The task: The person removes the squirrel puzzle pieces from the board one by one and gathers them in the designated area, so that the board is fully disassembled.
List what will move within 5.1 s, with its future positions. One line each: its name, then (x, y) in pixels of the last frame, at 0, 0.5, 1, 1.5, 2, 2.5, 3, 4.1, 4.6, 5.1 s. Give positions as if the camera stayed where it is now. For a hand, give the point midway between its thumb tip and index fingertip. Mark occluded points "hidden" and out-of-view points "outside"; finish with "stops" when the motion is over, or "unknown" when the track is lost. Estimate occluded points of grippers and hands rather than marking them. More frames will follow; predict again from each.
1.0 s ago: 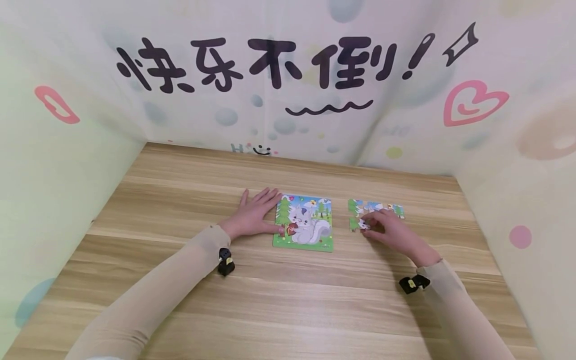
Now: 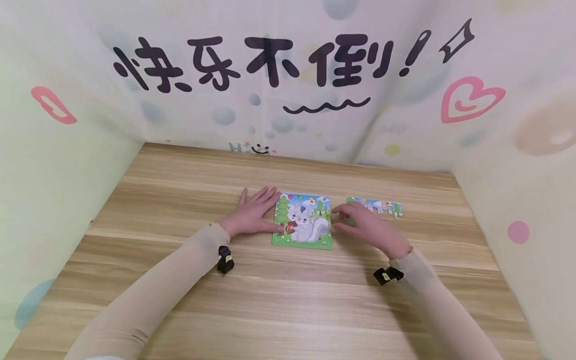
right hand: (332, 221) (311, 219) (304, 219) stops

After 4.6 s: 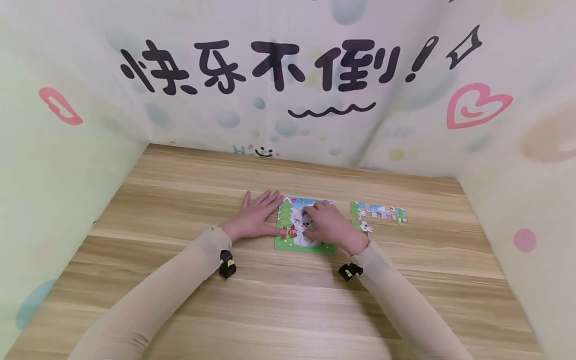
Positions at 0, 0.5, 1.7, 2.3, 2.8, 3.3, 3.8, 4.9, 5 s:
puzzle piece with gray squirrel face and body: (306, 222) (308, 225) (344, 233) (375, 233) (382, 233) stops
right hand: (303, 222) (306, 225) (347, 230) (378, 231) (384, 232) stops

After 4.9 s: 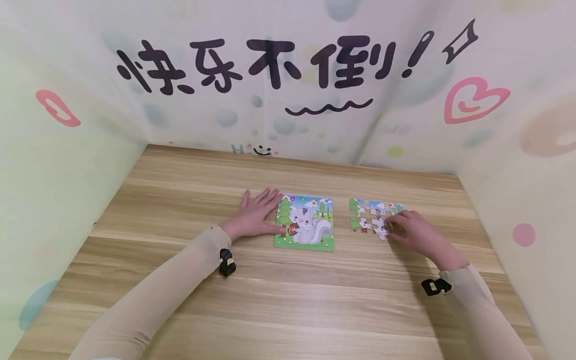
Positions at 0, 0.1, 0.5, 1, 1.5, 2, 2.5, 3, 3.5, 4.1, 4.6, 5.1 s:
right hand: (386, 230) (385, 229) (366, 227) (325, 225) (319, 226) (320, 226) (319, 226) (320, 228) (324, 232) (328, 232) (332, 235) (334, 234)

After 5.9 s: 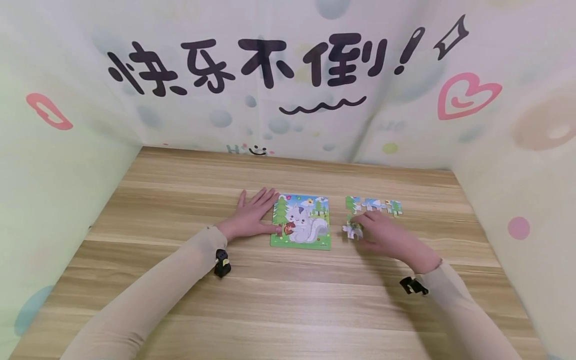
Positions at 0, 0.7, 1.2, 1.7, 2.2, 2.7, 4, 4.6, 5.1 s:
puzzle piece with squirrel tail tip: (353, 231) (392, 228) stops
right hand: (355, 232) (393, 228) (401, 229) (404, 229) (403, 229) (402, 228) (325, 220) (299, 229) (290, 233)

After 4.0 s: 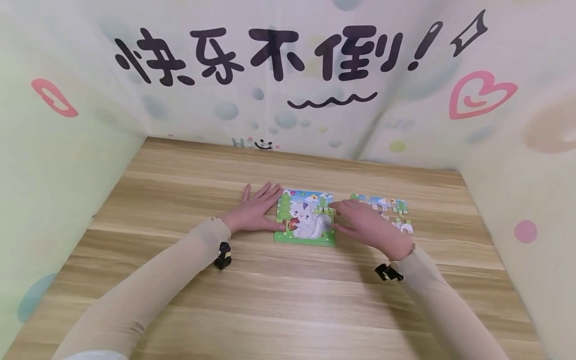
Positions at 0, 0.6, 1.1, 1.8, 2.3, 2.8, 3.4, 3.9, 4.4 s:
right hand: (330, 218) (304, 226) (294, 229) (292, 230) stops

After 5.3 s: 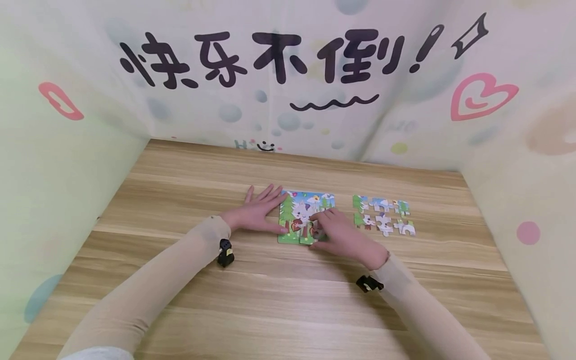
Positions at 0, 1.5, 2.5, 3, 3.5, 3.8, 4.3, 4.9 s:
corner puzzle piece with grass and acorn: (308, 233) (367, 243) stops
right hand: (310, 233) (367, 246) (367, 246) (359, 239) (329, 233) (318, 232) (311, 235) (311, 236)

